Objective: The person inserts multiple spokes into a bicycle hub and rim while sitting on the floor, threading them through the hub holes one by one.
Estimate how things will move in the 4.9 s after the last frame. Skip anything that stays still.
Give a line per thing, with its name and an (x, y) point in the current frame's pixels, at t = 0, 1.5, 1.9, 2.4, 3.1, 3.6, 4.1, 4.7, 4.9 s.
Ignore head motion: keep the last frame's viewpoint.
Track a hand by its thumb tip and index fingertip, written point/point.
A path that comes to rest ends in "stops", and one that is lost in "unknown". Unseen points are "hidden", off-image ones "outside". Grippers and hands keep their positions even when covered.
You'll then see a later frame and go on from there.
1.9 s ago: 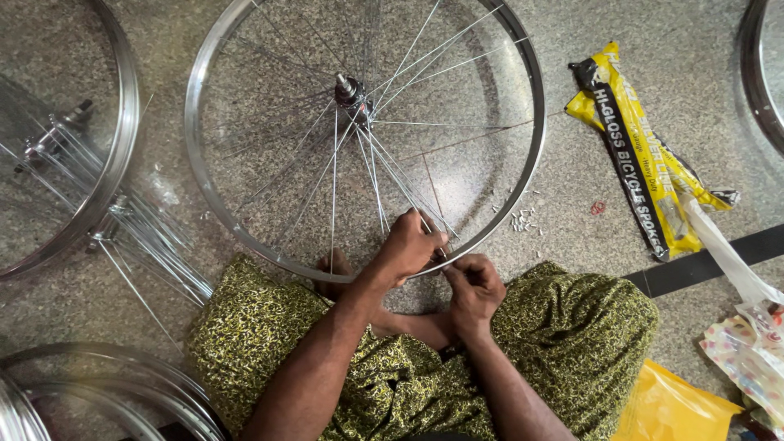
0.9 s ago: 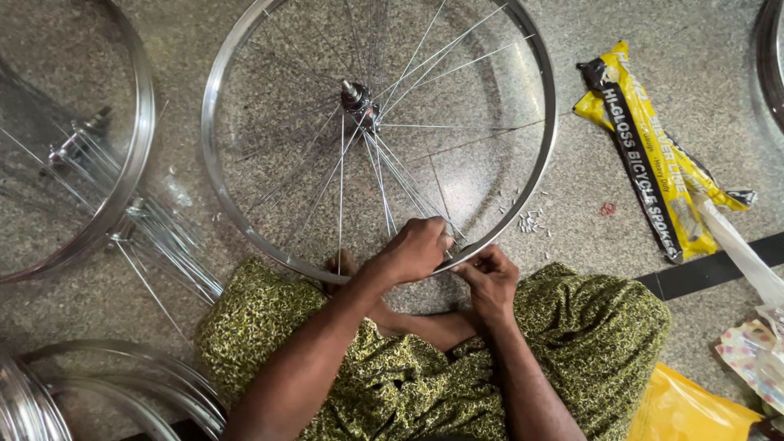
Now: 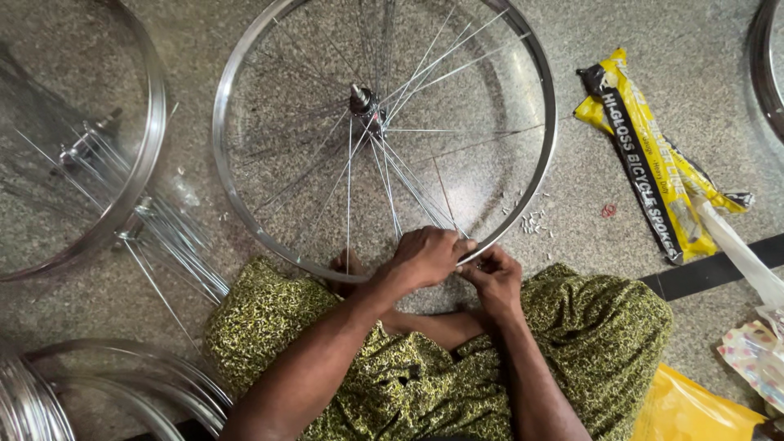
partly laced bicycle wheel: (382, 123) (365, 132) (378, 132) (377, 129) (382, 134) (388, 132) (361, 135) (378, 133) (398, 139)
left hand: (463, 247)/(448, 259) (419, 265)/(409, 271) (391, 245)/(387, 247) (398, 174)/(389, 177) (388, 176)/(384, 172) (389, 180)/(385, 181) (400, 172)/(404, 167) (419, 237)/(415, 222) (446, 230)/(443, 233)
right hand: (462, 263)/(468, 259) (441, 284)/(434, 282) (431, 155)/(444, 135) (426, 133)/(437, 124) (395, 108)/(389, 107) (402, 104)/(404, 103) (474, 226)/(467, 226) (490, 232)/(481, 238) (519, 212)/(515, 219)

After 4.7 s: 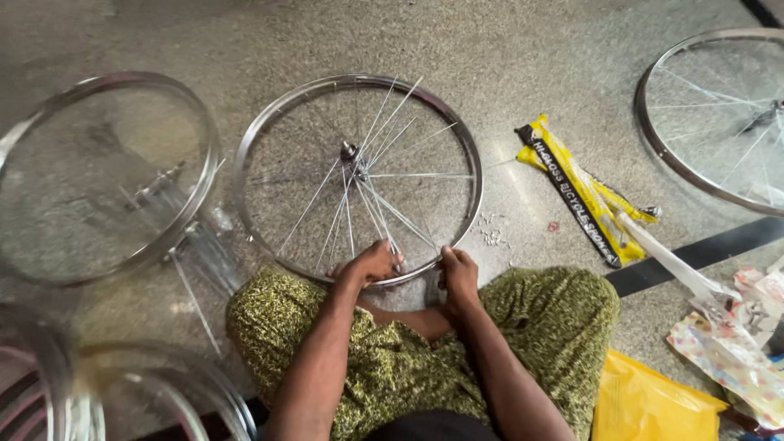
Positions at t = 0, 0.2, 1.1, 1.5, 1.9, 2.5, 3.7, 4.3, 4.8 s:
partly laced bicycle wheel: (359, 178) (372, 179) (374, 205) (377, 209) (373, 206) (373, 209) (377, 208) (388, 203) (384, 208)
left hand: (396, 263)/(393, 253) (416, 252)/(414, 256) (454, 263)/(447, 263) (453, 274)/(450, 275) (448, 275)/(446, 278) (445, 279)/(443, 279) (449, 288)/(433, 306) (454, 287)/(451, 299) (450, 288)/(443, 300)
right hand: (449, 249)/(442, 256) (468, 230)/(465, 236) (504, 294)/(501, 289) (468, 290)/(468, 288) (452, 286)/(453, 288) (457, 295)/(461, 298) (451, 306)/(457, 287) (539, 254)/(531, 248) (550, 265)/(546, 252)

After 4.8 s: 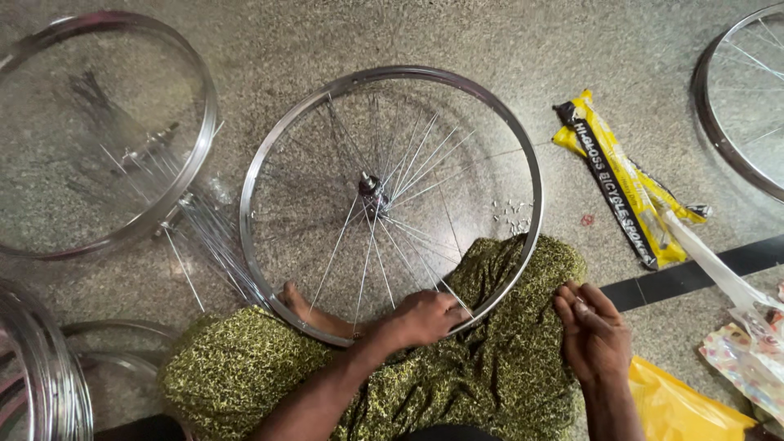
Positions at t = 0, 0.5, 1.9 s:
partly laced bicycle wheel: (388, 205) (381, 208) (365, 182)
left hand: (461, 316)/(450, 326) (410, 336)/(399, 344) (426, 285)/(427, 287)
right hand: (586, 301)/(584, 284) (538, 298)/(533, 295) (429, 265)/(426, 257)

